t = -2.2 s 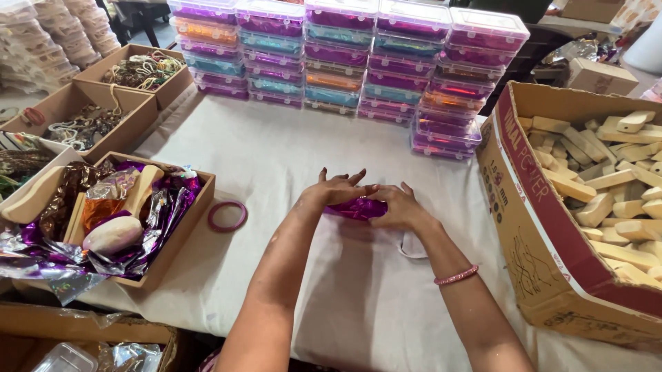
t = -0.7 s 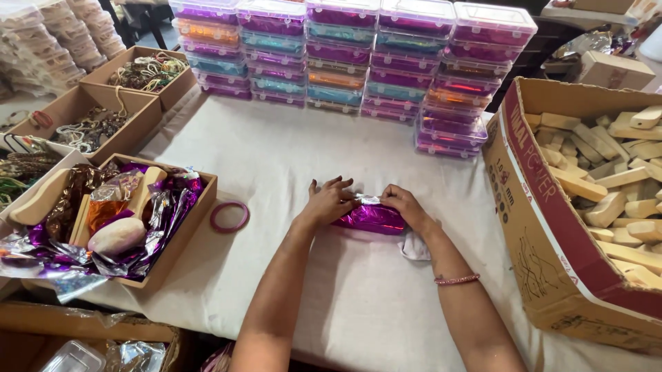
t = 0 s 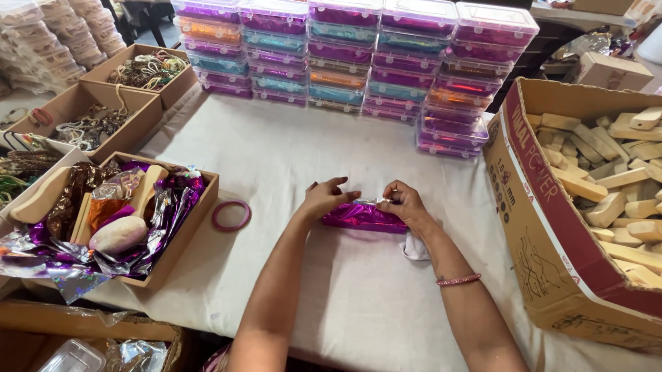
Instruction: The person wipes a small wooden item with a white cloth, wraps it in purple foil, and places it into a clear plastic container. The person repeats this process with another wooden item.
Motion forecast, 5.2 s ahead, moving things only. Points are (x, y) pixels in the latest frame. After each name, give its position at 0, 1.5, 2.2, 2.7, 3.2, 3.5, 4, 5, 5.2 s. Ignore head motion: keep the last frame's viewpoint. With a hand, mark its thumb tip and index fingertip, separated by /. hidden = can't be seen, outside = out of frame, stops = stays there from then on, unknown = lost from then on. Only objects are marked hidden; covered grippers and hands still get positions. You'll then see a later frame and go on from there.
purple foil-wrapped packet: (364, 216) (362, 209) (361, 206) (360, 205) (362, 203) (367, 204) (368, 206) (353, 197) (354, 198)
left hand: (358, 193)/(347, 180) (346, 200)/(351, 195) (348, 201)/(347, 195) (347, 215)/(347, 197) (357, 209)/(355, 175) (362, 215)/(364, 200) (359, 209)/(363, 198) outside outside
right hand: (377, 206)/(384, 196) (383, 202)/(376, 198) (368, 216)/(371, 198) (369, 216)/(373, 199) (371, 216)/(374, 199) (371, 215)/(374, 198) (373, 215)/(373, 200) (369, 205)/(372, 195) (369, 205)/(371, 194)

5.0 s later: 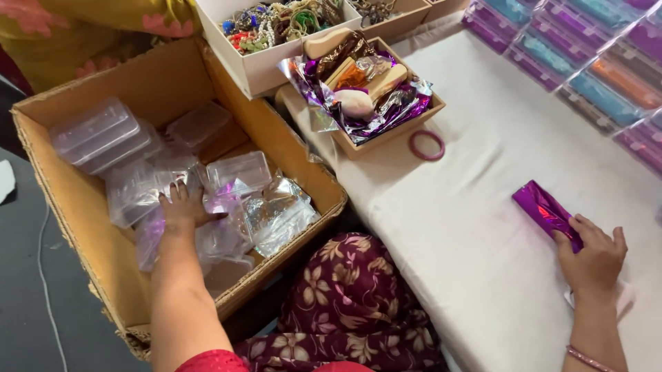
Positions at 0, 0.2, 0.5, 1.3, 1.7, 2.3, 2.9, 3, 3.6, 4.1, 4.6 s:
purple foil-wrapped packet: (548, 215) (550, 216) (551, 216) (556, 215) (612, 216) (643, 195) (513, 217) (515, 222) (520, 227) (524, 232) (527, 233)
clear hinged plastic container: (219, 236) (219, 236) (225, 244) (447, 212) (527, 235) (499, 216) (510, 232) stops
left hand: (226, 216)/(200, 183) (234, 211)/(221, 190) (248, 219)/(238, 208) (524, 245)/(534, 226) (569, 197)/(562, 182) (508, 184)/(487, 176) (506, 176)/(496, 174) (515, 179)/(511, 173) (495, 228)/(509, 218) (494, 230)/(511, 216) (502, 223)/(515, 206)
right hand: (560, 234)/(572, 228) (561, 234)/(574, 226) (559, 234)/(572, 225) (559, 235)/(574, 222) (603, 235)/(620, 232) (622, 219)/(654, 214) (522, 238)/(533, 224) (522, 240)/(532, 226) (522, 241)/(531, 228) (530, 255)/(542, 234) (532, 253)/(544, 236)

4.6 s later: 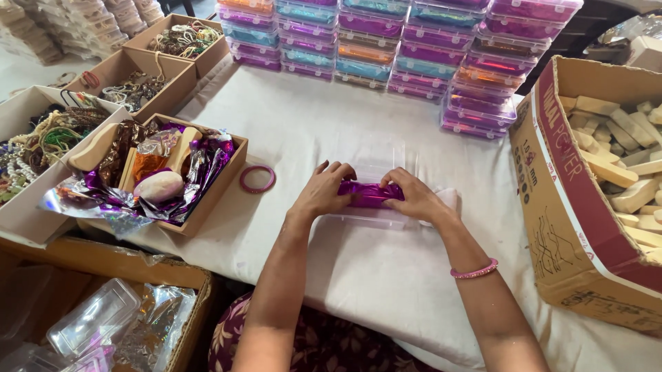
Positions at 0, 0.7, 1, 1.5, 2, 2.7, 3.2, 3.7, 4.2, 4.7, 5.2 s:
purple foil-wrapped packet: (370, 194) (369, 194) (369, 194) (368, 189) (366, 186) (386, 130) stops
clear hinged plastic container: (369, 197) (369, 197) (369, 197) (369, 197) (370, 192) (388, 136) stops
left hand: (354, 197)/(353, 178) (342, 201)/(352, 181) (346, 203)/(352, 179) (344, 200)/(350, 176) (350, 165)/(337, 146) (345, 174)/(334, 163) (337, 182)/(328, 167) (337, 190)/(329, 175) (331, 196)/(327, 182) (323, 198)/(317, 186) (328, 200)/(319, 188)
right hand: (385, 205)/(384, 187) (385, 212)/(381, 183) (386, 210)/(383, 185) (383, 206)/(382, 174) (383, 197)/(379, 175) (397, 141)/(397, 126) (599, 121)/(598, 118) outside outside outside outside

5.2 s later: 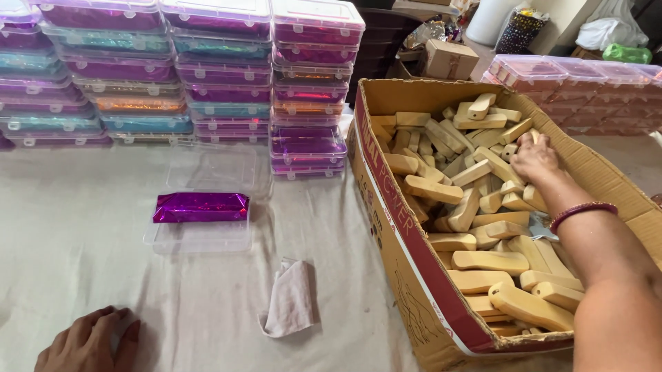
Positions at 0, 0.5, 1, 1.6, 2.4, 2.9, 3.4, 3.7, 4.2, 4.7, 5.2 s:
white cloth: (289, 299) (289, 299) (289, 299) (289, 299) (248, 299) (142, 278) (152, 310) (198, 282) (182, 275) (195, 276) (181, 311)
small wooden block: hidden hidden hidden (305, 253) (161, 276) (178, 304) (191, 304) (199, 304) (184, 302) (176, 314) (184, 320)
left hand: (134, 333)/(116, 317) (133, 328)/(120, 311) (126, 336)/(118, 318) (156, 302)/(161, 290) (161, 283)/(149, 292) (153, 275)/(184, 255) (98, 303)/(183, 262) (156, 284)/(217, 262) (129, 276)/(201, 267) (118, 292)/(196, 269) (137, 296)/(212, 273)
right hand: (515, 155)/(524, 139) (497, 168)/(516, 150) (500, 216)/(508, 170) (330, 316)/(307, 299) (250, 301)/(244, 290) (146, 322)/(147, 281) (140, 356)/(150, 300) (187, 304)/(204, 256) (170, 316)/(172, 273) (175, 305)/(184, 260) (169, 326)/(171, 280)

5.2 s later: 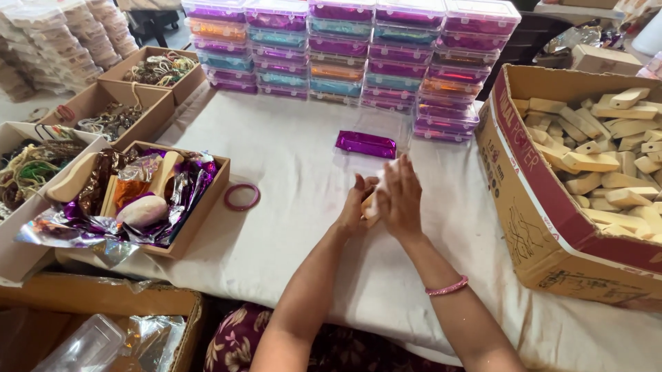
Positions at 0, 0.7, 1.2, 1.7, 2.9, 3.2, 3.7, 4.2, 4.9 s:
white cloth: (385, 184) (408, 174) (387, 181) (379, 180) (377, 192) (404, 177) (383, 187) (397, 187) (360, 216)
small wooden block: (370, 202) (386, 200) hidden hidden (376, 179) (385, 197) (371, 206) hidden hidden
small wooden block: (372, 219) (372, 219) (372, 219) (372, 219) (372, 219) (372, 219) (372, 219) (372, 219) (355, 184)
left hand: (355, 174)/(387, 181) (391, 194)/(396, 185) (378, 187)/(388, 184) (359, 170)/(379, 174) (362, 176)/(379, 169) (386, 189)/(395, 190) (373, 188)/(387, 181) (377, 190)/(370, 185) (344, 167)/(350, 162)
right hand: (377, 191)/(385, 163) (405, 176)/(411, 158) (370, 202)/(370, 176) (367, 204)/(367, 184) (381, 192)/(383, 171) (398, 183)/(401, 164) (366, 201)/(369, 175) (404, 177)/(402, 163) (358, 203)/(357, 178)

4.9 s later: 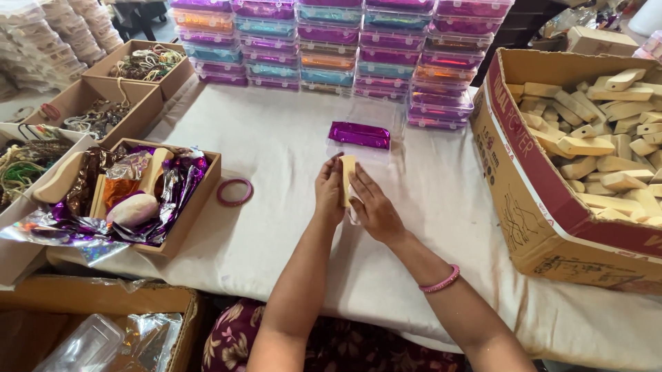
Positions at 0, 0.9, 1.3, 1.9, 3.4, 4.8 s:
white cloth: (355, 212) (393, 179) (383, 184) (384, 188) (393, 170) (382, 182)
small wooden block: (349, 180) (376, 200) (367, 198) stops
left hand: (337, 162)/(343, 156) (381, 182)/(390, 180) (370, 180)/(377, 175) (371, 183)/(381, 178) (373, 182)/(383, 176) (366, 176)/(380, 169)
right hand: (352, 198)/(351, 173) (397, 173)/(413, 146) (372, 188)/(376, 157) (380, 183)/(387, 153) (382, 183)/(402, 150) (375, 193)/(391, 155)

